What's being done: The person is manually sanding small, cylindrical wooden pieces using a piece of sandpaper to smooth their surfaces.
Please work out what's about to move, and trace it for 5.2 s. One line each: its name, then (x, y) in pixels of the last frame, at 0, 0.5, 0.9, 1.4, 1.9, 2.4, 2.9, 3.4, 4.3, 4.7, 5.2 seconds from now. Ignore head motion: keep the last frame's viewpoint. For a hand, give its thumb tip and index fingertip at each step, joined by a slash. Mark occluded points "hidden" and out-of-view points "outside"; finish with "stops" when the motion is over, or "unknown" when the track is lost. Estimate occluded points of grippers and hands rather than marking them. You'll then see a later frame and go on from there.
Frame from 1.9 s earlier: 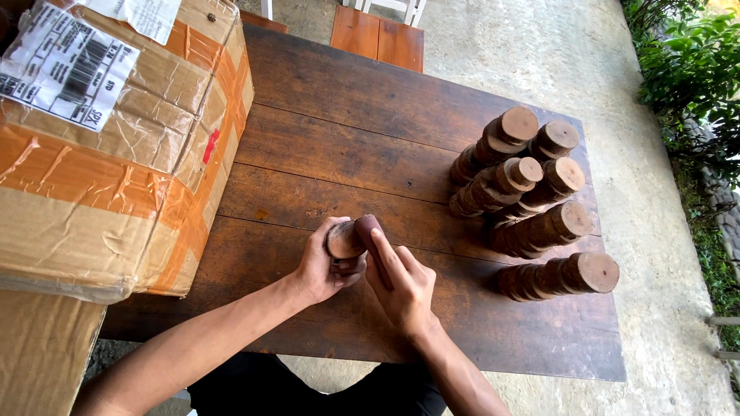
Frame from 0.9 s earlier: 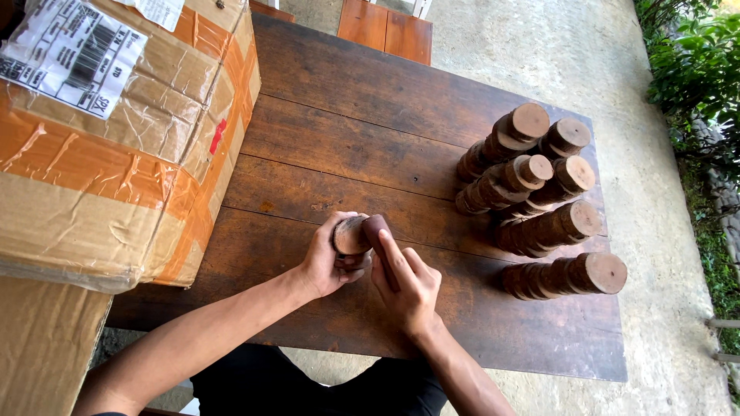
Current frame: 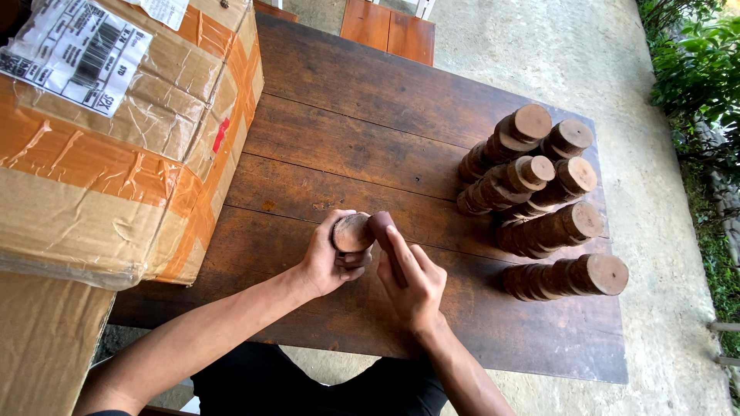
dark red sandpaper roll: (390, 244) (389, 245) (379, 254) (380, 253) (386, 252) (388, 251) (389, 252) (386, 253) (388, 248) (358, 271) (358, 267)
right hand: (385, 252)/(387, 227) (386, 254)/(387, 230) (377, 264)/(375, 240) (380, 265)/(378, 242) (383, 262)/(384, 239) (386, 260)/(385, 236) (385, 262)/(385, 238) (382, 263)/(383, 240) (383, 258)/(383, 234) (356, 282)/(352, 262) (356, 278)/(352, 258)

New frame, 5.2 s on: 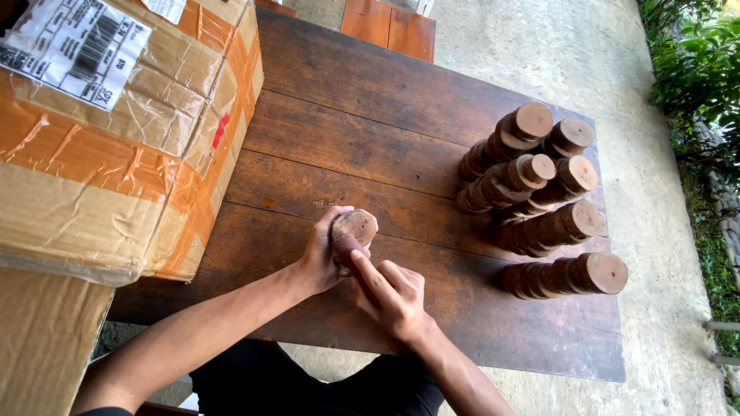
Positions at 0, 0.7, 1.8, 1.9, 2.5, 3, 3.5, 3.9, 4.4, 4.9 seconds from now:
dark red sandpaper roll: (358, 265) (386, 242) (373, 246) (353, 262) (357, 259) (357, 258) (354, 256) stops
right hand: (357, 276)/(352, 256) (384, 250)/(384, 224) (369, 258)/(371, 232) (350, 273)/(345, 251) (355, 269)/(352, 246) stops

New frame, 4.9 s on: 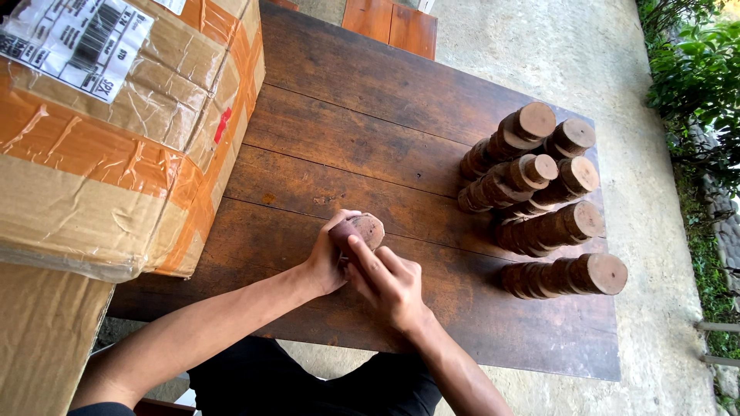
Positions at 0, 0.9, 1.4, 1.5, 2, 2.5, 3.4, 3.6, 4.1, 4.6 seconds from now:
round wooden disc: (367, 231) (364, 230) (361, 229) (362, 229) (361, 227) (352, 229) (353, 227) (351, 228) (359, 227) (443, 213)
dark red sandpaper roll: (355, 252) (360, 250) (354, 258) (356, 258) (361, 255) (378, 244) (376, 249) (381, 246) (402, 244) (390, 254)
left hand: (356, 211)/(361, 231) (354, 211)/(355, 233) (356, 204)/(355, 234) (354, 206)/(357, 235) (352, 205)/(352, 232) (353, 203)/(357, 236) (353, 201)/(355, 233) (355, 203)/(362, 234) (354, 197)/(371, 235) (437, 226)/(437, 186)
right hand: (354, 264)/(351, 242) (358, 263)/(356, 240) (354, 271)/(352, 248) (356, 270)/(353, 246) (359, 267)/(357, 243) (376, 256)/(376, 231) (374, 259)/(375, 235) (378, 258)/(379, 232) (398, 248)/(404, 222) (379, 248)/(384, 243)

